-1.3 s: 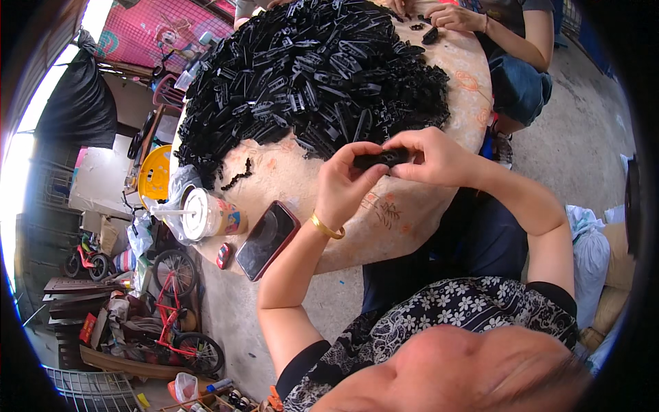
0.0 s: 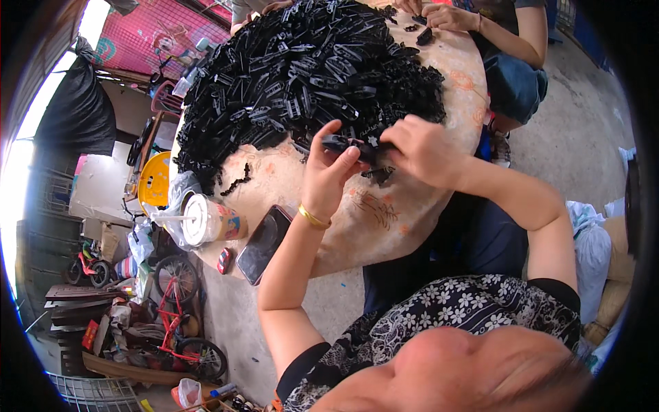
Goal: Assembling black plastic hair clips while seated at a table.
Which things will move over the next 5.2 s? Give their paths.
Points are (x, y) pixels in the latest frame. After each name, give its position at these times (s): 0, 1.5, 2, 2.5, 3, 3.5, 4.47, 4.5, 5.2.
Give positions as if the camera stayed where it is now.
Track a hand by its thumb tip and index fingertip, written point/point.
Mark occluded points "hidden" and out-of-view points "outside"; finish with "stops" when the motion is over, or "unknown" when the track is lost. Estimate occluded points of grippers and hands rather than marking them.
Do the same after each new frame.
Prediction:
black plastic hair clip: (348, 146) (364, 154) (370, 179) (384, 169) hidden hidden hidden hidden hidden
black plastic hair clip: hidden hidden hidden hidden (348, 142) (344, 150) (366, 158) (367, 161) (381, 172)
left hand: (352, 150)/(343, 128) (350, 148)/(360, 132) (362, 153)/(382, 164) (388, 185)/(383, 160) (353, 153)/(335, 129) (355, 155)/(347, 139) (354, 147)/(371, 144) (354, 147)/(373, 148) (383, 186)/(382, 165)
right hand: (394, 153)/(392, 143) (392, 152)/(385, 145) (400, 170)/(386, 168) (399, 173)/(391, 155) (406, 184)/(401, 172) (398, 151)/(393, 145) (384, 151)/(381, 145) (384, 155)/(381, 148) (394, 177)/(384, 160)

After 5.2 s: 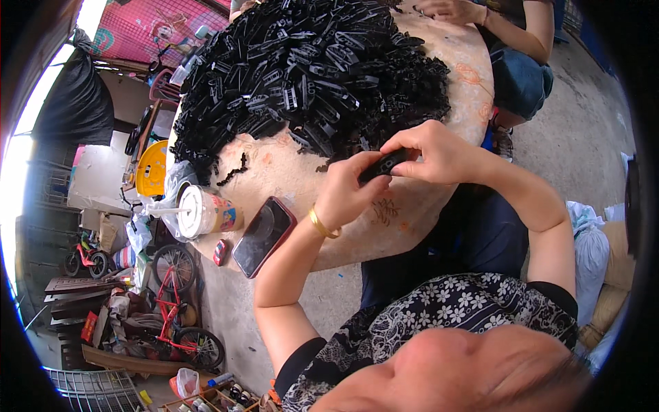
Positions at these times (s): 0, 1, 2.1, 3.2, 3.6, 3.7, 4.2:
black plastic hair clip: hidden (336, 137) (369, 147) (435, 203) hidden hidden hidden
black plastic hair clip: hidden hidden hidden hidden (293, 123) (306, 126) (374, 145)
left hand: (384, 179)/(383, 157) (339, 137)/(332, 122) (359, 141)/(375, 131) (300, 135)/(279, 117) (299, 132)/(284, 114) (312, 135)/(301, 117) (365, 153)/(362, 136)
right hand: (396, 171)/(386, 152) (394, 156)/(392, 147) (393, 147)/(389, 139) (440, 206)/(428, 192) (398, 155)/(394, 149) (394, 148)/(390, 142) (389, 138)/(385, 129)

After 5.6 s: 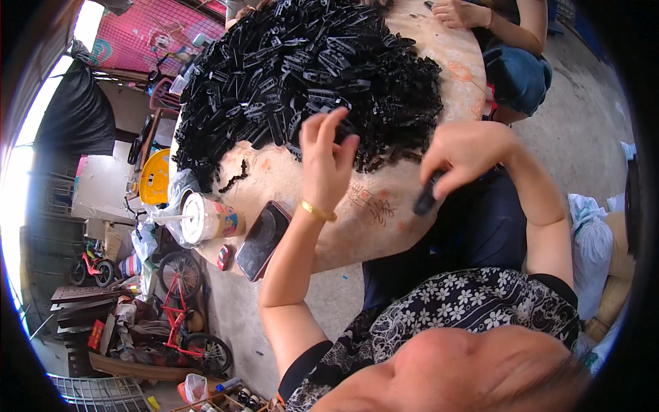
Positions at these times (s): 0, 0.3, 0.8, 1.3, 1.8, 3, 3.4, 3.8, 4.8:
black plastic hair clip: hidden hidden (317, 125) (369, 148) (364, 145) (400, 173) hidden hidden hidden
black plastic hair clip: hidden hidden hidden hidden hidden hidden hidden (362, 152) (367, 173)
left hand: (347, 142)/(341, 113) (334, 135)/(334, 112) (328, 143)/(313, 128) (375, 161)/(371, 141) (350, 144)/(367, 131) (342, 165)/(338, 140) (305, 156)/(299, 144) (356, 150)/(354, 134) (358, 149)/(380, 150)
right hand: (439, 196)/(426, 180) (402, 187)/(403, 176) (387, 159)/(378, 153) (383, 132)/(384, 127) (381, 142)/(383, 140) (417, 179)/(406, 164) (402, 169)/(397, 155) (384, 149)/(386, 136) (396, 160)/(380, 161)

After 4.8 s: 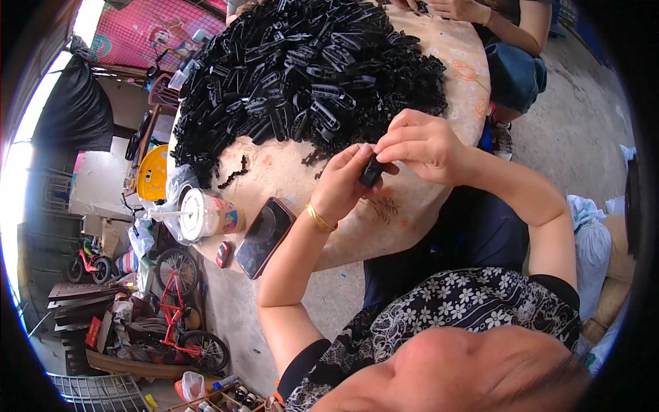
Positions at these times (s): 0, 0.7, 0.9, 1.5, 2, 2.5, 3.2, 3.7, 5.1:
black plastic hair clip: (372, 169) (401, 171) hidden hidden hidden hidden hidden hidden hidden
black plastic hair clip: hidden hidden hidden (359, 146) (376, 164) (378, 160) (420, 179) hidden hidden
left hand: (363, 145)/(385, 146) (366, 151)/(356, 127) (303, 131)/(289, 118) (368, 151)/(359, 137) (393, 171)/(389, 153) (386, 162)/(386, 142) (373, 158)/(367, 129) (328, 136)/(326, 121) (381, 155)/(374, 133)
right hand: (402, 157)/(387, 157) (421, 174)/(413, 158) (442, 194)/(434, 179) (423, 158)/(421, 154) (398, 163)/(396, 155) (408, 165)/(399, 160) (438, 185)/(429, 170) (420, 146)/(424, 139) (394, 147)/(392, 142)

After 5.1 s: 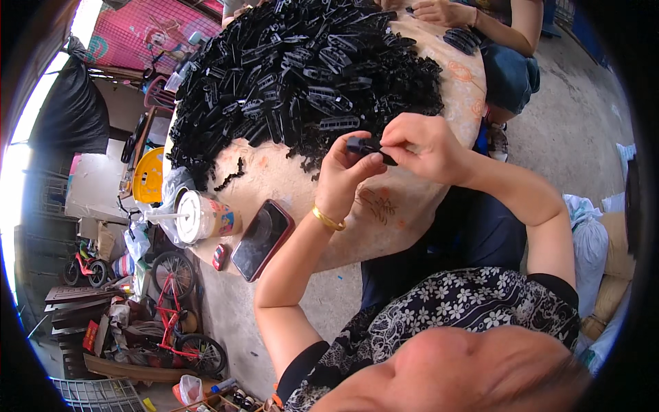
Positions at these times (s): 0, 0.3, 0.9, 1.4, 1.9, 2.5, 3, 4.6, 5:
black plastic hair clip: (370, 149) (368, 146) (378, 163) (396, 173) (399, 177) (399, 177) (399, 177) (419, 179) (413, 184)
black plastic hair clip: hidden hidden hidden hidden (334, 122) (381, 146) (375, 144) (418, 166) (408, 172)
left hand: (377, 157)/(370, 135) (356, 141)/(374, 130) (381, 172)/(382, 150) (361, 148)/(364, 128) (335, 132)/(329, 115) (379, 156)/(371, 136) (371, 151)/(367, 132) (407, 178)/(403, 154) (320, 99)/(328, 81)
right hand: (390, 149)/(388, 144) (396, 142)/(389, 135) (400, 166)/(389, 151) (410, 182)/(406, 162) (435, 155)/(432, 142) (393, 143)/(387, 132) (390, 146)/(388, 137) (410, 135)/(405, 121) (393, 131)/(389, 127)

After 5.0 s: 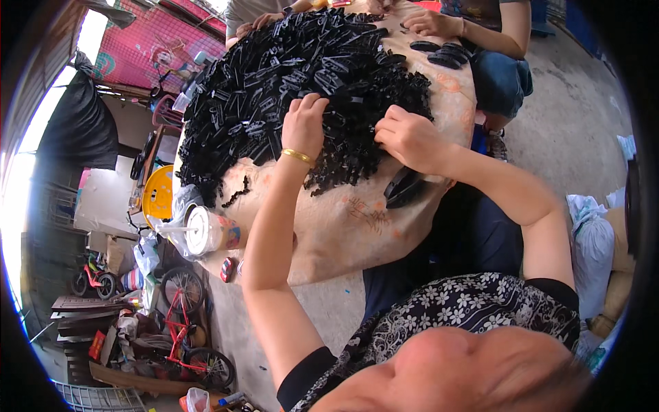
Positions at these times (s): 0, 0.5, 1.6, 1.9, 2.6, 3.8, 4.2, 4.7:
black plastic hair clip: hidden (321, 134) (357, 153) (363, 155) (408, 186) stops
black plastic hair clip: hidden hidden hidden hidden hidden (365, 148) (364, 154) (385, 177)
left hand: (318, 119)/(324, 101) (302, 126)/(317, 128) (357, 158)/(354, 140) (359, 159)/(355, 141) (294, 143)/(277, 139) (357, 158)/(357, 136) (364, 160)/(356, 142) (333, 145)/(326, 135)
right hand: (387, 146)/(382, 142) (377, 123)/(369, 116) (380, 156)/(375, 149) (376, 164)/(366, 150) (414, 183)/(406, 177) (376, 150)/(373, 139) (378, 161)/(370, 147) (397, 188)/(391, 173)

